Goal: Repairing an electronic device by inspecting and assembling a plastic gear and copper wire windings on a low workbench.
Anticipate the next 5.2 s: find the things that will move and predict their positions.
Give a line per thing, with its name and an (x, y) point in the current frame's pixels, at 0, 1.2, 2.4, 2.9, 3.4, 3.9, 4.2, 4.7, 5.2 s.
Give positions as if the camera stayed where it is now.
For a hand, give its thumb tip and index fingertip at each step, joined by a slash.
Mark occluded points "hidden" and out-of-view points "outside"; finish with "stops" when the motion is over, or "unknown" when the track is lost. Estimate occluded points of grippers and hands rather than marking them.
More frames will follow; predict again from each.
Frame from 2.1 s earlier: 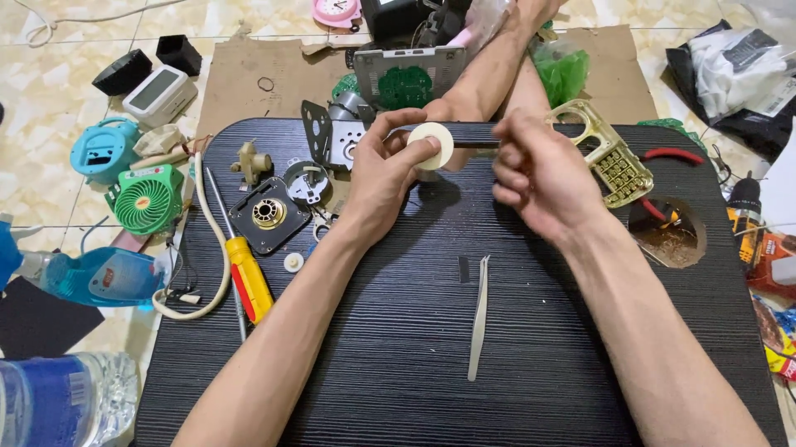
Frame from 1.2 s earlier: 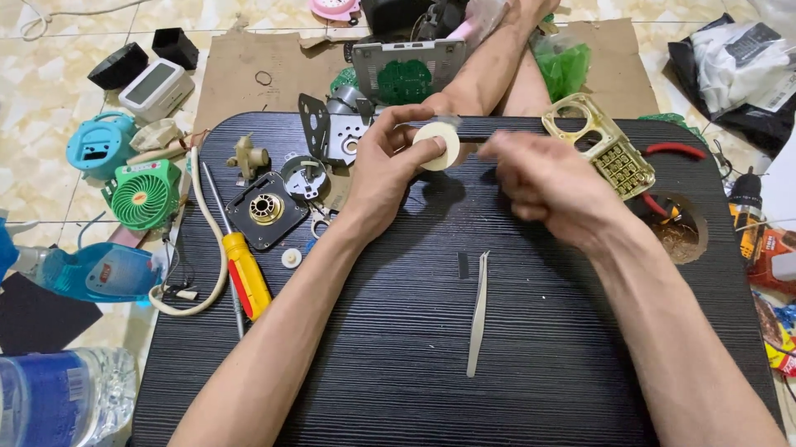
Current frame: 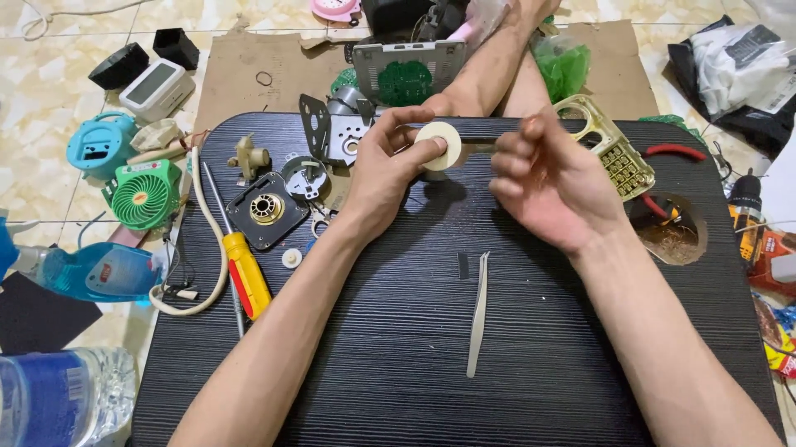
bundle of thin copper wire: (532, 132) hidden (539, 144) (535, 151) (532, 158) (529, 158) (531, 158) (533, 159) (537, 144)
right hand: (551, 110)/(535, 133) (488, 149)/(490, 178) (567, 95)/(544, 106) (546, 95)/(524, 115) (552, 114)/(532, 126) (514, 110)/(501, 121) (508, 132)/(494, 159) (509, 119)/(504, 125) (582, 99)/(568, 106)

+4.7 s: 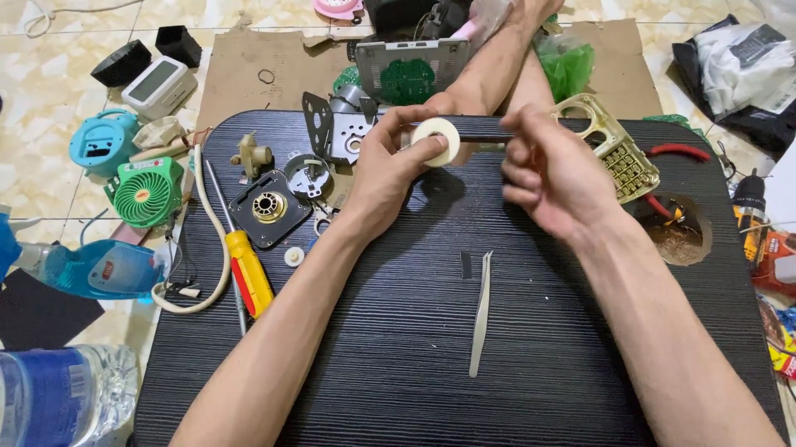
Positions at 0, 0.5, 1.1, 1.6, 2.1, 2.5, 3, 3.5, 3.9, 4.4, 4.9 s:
bundle of thin copper wire: (536, 156) (540, 142) (506, 149) (527, 162) (534, 144) (524, 145) (511, 146) (520, 163) (521, 154) (510, 151) (500, 148)
right hand: (512, 117)/(507, 122) (586, 97)/(571, 104) (516, 126)/(502, 152) (531, 106)/(501, 120) (568, 103)/(552, 112) (534, 103)/(499, 117) (544, 99)/(525, 116) (510, 109)/(491, 120) (545, 103)/(527, 116) (548, 93)/(522, 94) (512, 115)/(502, 154)

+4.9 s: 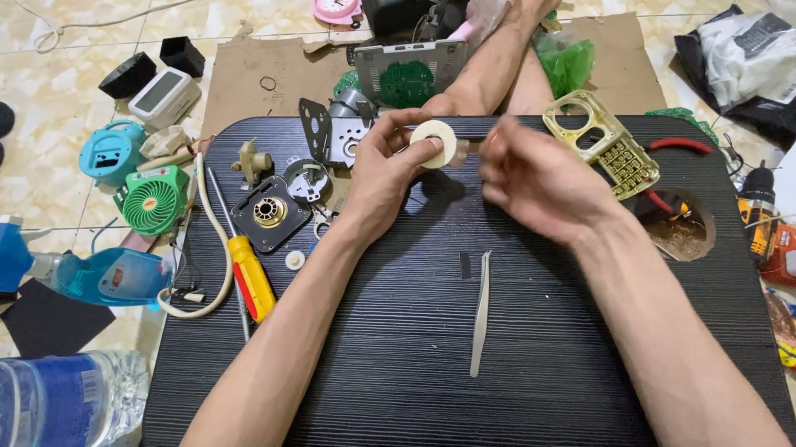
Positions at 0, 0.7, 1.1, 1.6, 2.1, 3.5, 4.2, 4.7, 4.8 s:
bundle of thin copper wire: (495, 147) (511, 146) (520, 145) (524, 140) (527, 135) (524, 150) (511, 151) hidden hidden
right hand: (507, 113)/(497, 152) (485, 119)/(472, 143) (553, 88)/(532, 105) (483, 140)/(474, 167) (558, 87)/(545, 95) (554, 104)/(533, 117) (544, 99)/(524, 119) (475, 149)/(481, 175) (484, 162)/(481, 179)

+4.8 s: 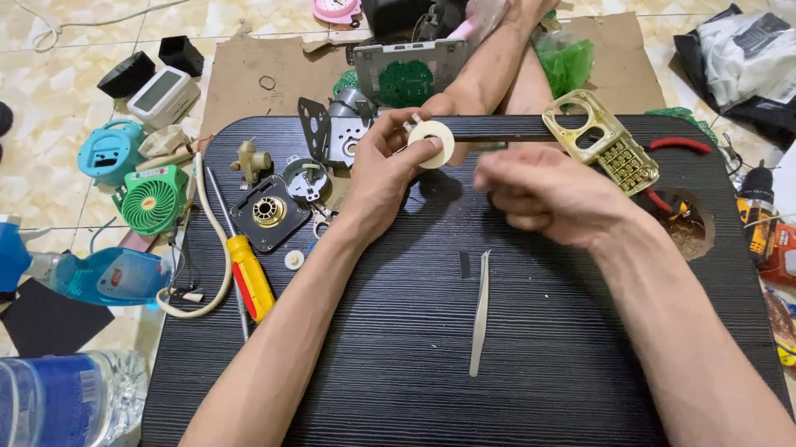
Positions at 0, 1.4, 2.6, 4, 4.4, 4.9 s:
cream plastic coil spool: (430, 144) (436, 144) (439, 135) (448, 144) stops
bundle of thin copper wire: hidden hidden hidden (531, 137) (555, 134) (555, 133)
left hand: (441, 140)/(426, 109) (443, 149)/(428, 109) (453, 149)/(432, 109) (449, 161)/(443, 113) (449, 160)/(441, 112) (451, 155)/(440, 109)
right hand: (485, 161)/(482, 179) (538, 97)/(513, 114) (502, 127)/(493, 144) (548, 97)/(532, 116) (573, 84)/(554, 98) (492, 128)/(497, 127)

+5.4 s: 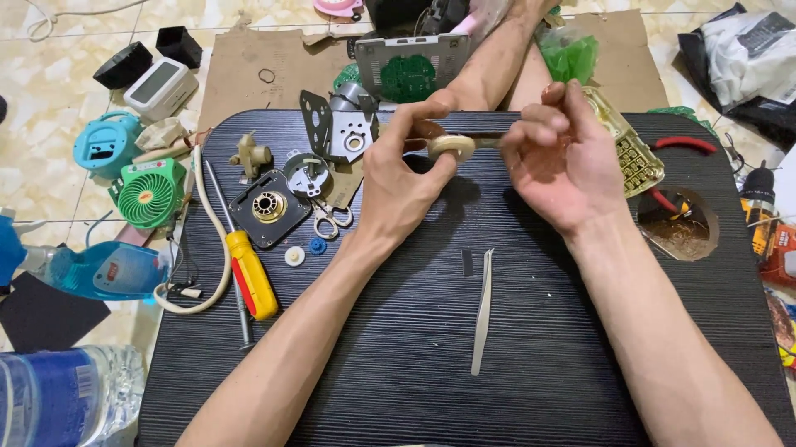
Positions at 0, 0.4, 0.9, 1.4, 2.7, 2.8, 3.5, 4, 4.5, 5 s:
bundle of thin copper wire: (558, 129) (550, 133) (539, 138) (571, 122) (554, 130) (558, 128) (552, 121) (552, 127) (556, 124) (511, 147)
left hand: (453, 158)/(444, 110) (450, 157)/(441, 108) (451, 156)/(444, 110) (454, 158)/(449, 115) (456, 162)/(453, 120) (455, 162)/(453, 120) (454, 157)/(448, 117) (458, 161)/(452, 119) (455, 164)/(451, 126) (451, 164)/(449, 119)
right hand: (582, 79)/(565, 91) (493, 158)/(491, 136) (562, 79)/(528, 98) (604, 63)/(579, 77) (593, 75)/(560, 95) (595, 72)/(562, 94) (512, 114)/(518, 111) (509, 106)/(531, 118) (601, 75)/(560, 97) (479, 167)/(490, 147)

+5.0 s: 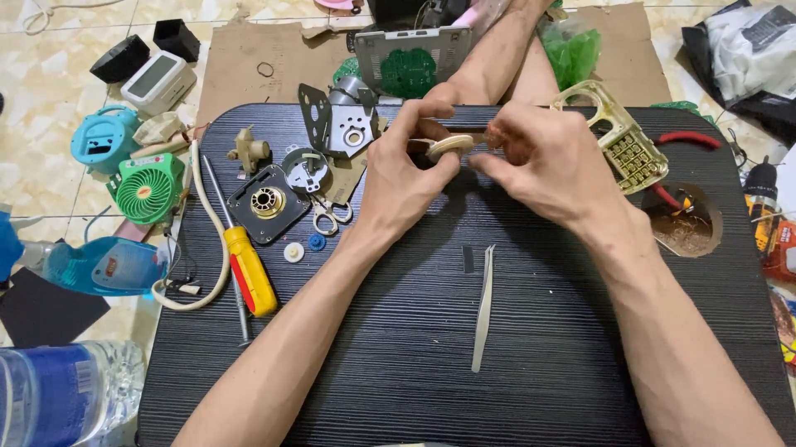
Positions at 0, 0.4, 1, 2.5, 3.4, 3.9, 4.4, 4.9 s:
bundle of thin copper wire: (512, 143) (563, 100) (534, 136) (564, 98) (576, 110) (543, 131) (564, 98) (552, 122)
right hand: (480, 162)/(492, 142) (534, 83)/(535, 97) (481, 166)/(496, 139) (538, 79)/(540, 100) (535, 88)/(553, 89) (491, 161)/(500, 129) (534, 79)/(542, 90) (497, 162)/(514, 115)

